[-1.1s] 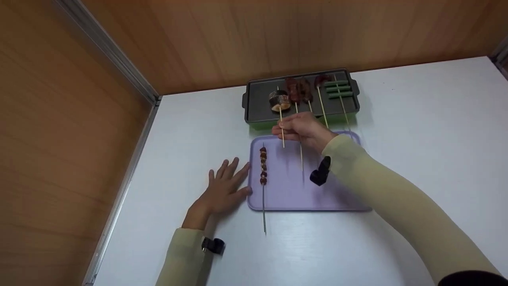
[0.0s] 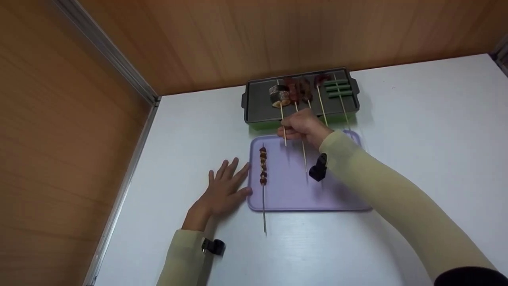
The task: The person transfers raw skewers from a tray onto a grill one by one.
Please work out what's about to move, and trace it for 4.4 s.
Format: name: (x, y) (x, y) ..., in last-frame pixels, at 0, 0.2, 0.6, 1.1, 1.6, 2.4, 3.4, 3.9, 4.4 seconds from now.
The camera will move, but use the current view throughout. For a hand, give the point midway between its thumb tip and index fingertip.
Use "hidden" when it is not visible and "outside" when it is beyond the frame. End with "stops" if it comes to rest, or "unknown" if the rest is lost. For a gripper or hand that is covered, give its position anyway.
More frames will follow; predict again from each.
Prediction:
right hand: (279, 123) (279, 125) (280, 129) (287, 140) (276, 196) (262, 196) (258, 199) (261, 195) (263, 193)

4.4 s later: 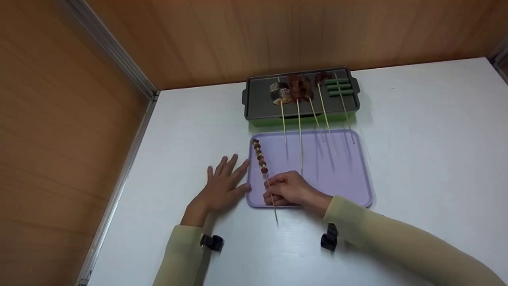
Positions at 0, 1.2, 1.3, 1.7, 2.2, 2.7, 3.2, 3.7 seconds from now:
skewer of small meat pieces: (264, 170) (259, 118) (261, 114) (261, 107) stops
right hand: (262, 190) (254, 136) (255, 131) (256, 122) (258, 118) (257, 120) (257, 125) (258, 126)

